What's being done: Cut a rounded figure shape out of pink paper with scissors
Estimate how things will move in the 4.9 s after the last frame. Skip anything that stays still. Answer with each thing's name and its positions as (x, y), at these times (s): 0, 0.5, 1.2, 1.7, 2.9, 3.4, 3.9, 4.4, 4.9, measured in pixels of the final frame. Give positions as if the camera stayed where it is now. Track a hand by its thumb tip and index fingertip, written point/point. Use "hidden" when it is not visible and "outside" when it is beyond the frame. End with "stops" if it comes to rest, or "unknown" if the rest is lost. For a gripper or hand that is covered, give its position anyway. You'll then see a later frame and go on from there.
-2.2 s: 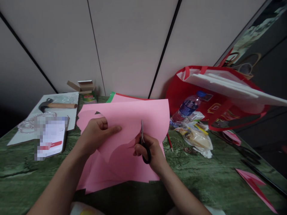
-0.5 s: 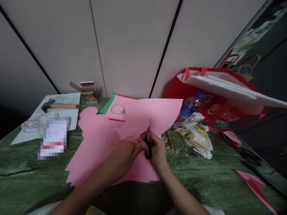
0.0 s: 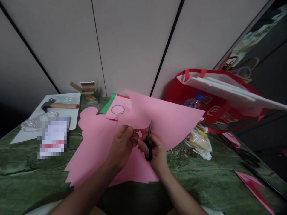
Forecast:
pink paper sheet: (143, 116) (134, 122) (134, 123) (134, 123) (133, 124) (133, 123) (130, 123) stops
left hand: (134, 126)/(137, 133) (133, 128)/(135, 142) (133, 133)/(134, 143) (133, 133)/(134, 142) (131, 130)/(130, 146) (130, 129)/(124, 149) (133, 130)/(132, 135) stops
right hand: (136, 141)/(142, 145) (133, 143)/(138, 143) (135, 142)/(140, 142) (134, 142)/(140, 142) (135, 142)/(140, 142) (135, 141)/(140, 145) (132, 145)/(136, 144) (133, 145)/(138, 144) (132, 145)/(139, 144)

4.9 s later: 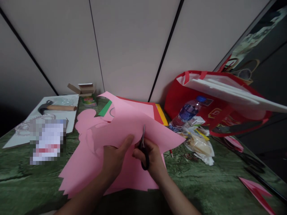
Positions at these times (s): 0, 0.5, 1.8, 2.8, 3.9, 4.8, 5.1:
pink paper sheet: (128, 126) (127, 127) (123, 127) (124, 128) (123, 128) (122, 126) (122, 126)
left hand: (131, 135)/(131, 139) (131, 135)/(129, 146) (130, 134)/(128, 140) (133, 137)/(130, 137) (133, 137)/(130, 146) (130, 136)/(123, 151) (130, 135)/(128, 146)
right hand: (130, 150)/(137, 150) (131, 150)/(137, 151) (127, 154)/(133, 154) (129, 154)/(136, 152) (131, 152)/(137, 153) stops

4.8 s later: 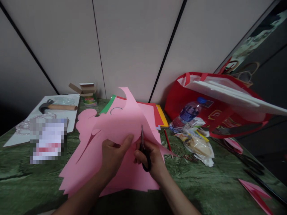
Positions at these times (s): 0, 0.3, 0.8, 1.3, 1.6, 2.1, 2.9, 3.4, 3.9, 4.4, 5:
pink paper sheet: (123, 127) (123, 126) (126, 129) (125, 129) (125, 128) (126, 127) (126, 126) (126, 124) (128, 128) stops
left hand: (131, 136)/(124, 151) (132, 135)/(129, 147) (135, 139)/(134, 140) (135, 139)/(133, 139) (135, 139)/(134, 143) (135, 138)/(133, 145) (134, 138)/(131, 153) (131, 135)/(130, 146) (136, 139)/(133, 139) (137, 140)/(135, 141) (138, 140)/(136, 148)

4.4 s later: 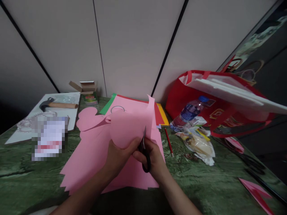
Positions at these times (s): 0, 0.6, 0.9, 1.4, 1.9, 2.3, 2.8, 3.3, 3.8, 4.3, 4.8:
left hand: (138, 139)/(135, 140) (138, 138)/(137, 146) (138, 138)/(137, 149) (138, 137)/(136, 151) (137, 137)/(133, 150) (136, 136)/(134, 148) (138, 139)/(136, 145) (139, 139)/(137, 147) (139, 138)/(136, 151) (138, 138)/(136, 152) (137, 137)/(137, 153)

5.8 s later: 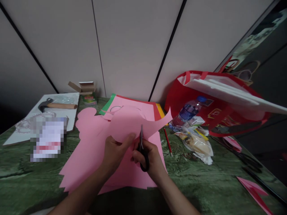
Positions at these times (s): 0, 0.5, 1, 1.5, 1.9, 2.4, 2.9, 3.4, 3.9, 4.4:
right hand: (129, 152)/(136, 154) (131, 151)/(136, 148) (131, 150)/(138, 149) (133, 149)/(138, 150) (132, 149)/(139, 150) (131, 150)/(138, 152) (126, 158)/(131, 155) (129, 156)/(138, 151) stops

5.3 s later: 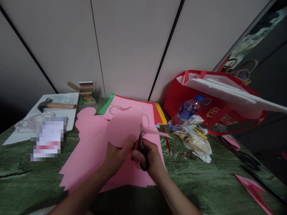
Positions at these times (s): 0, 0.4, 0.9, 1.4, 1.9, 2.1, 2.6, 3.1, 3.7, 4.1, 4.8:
left hand: (133, 136)/(134, 147) (131, 134)/(131, 142) (133, 136)/(132, 139) (135, 137)/(133, 140) (133, 137)/(133, 141) (133, 136)/(132, 145) (133, 136)/(132, 143) (132, 134)/(130, 140) (134, 136)/(132, 141) (136, 137)/(133, 140) (134, 136)/(133, 148)
right hand: (129, 152)/(136, 154) (127, 153)/(134, 154) (126, 158)/(132, 149) (126, 157)/(133, 150) (127, 155)/(134, 152) stops

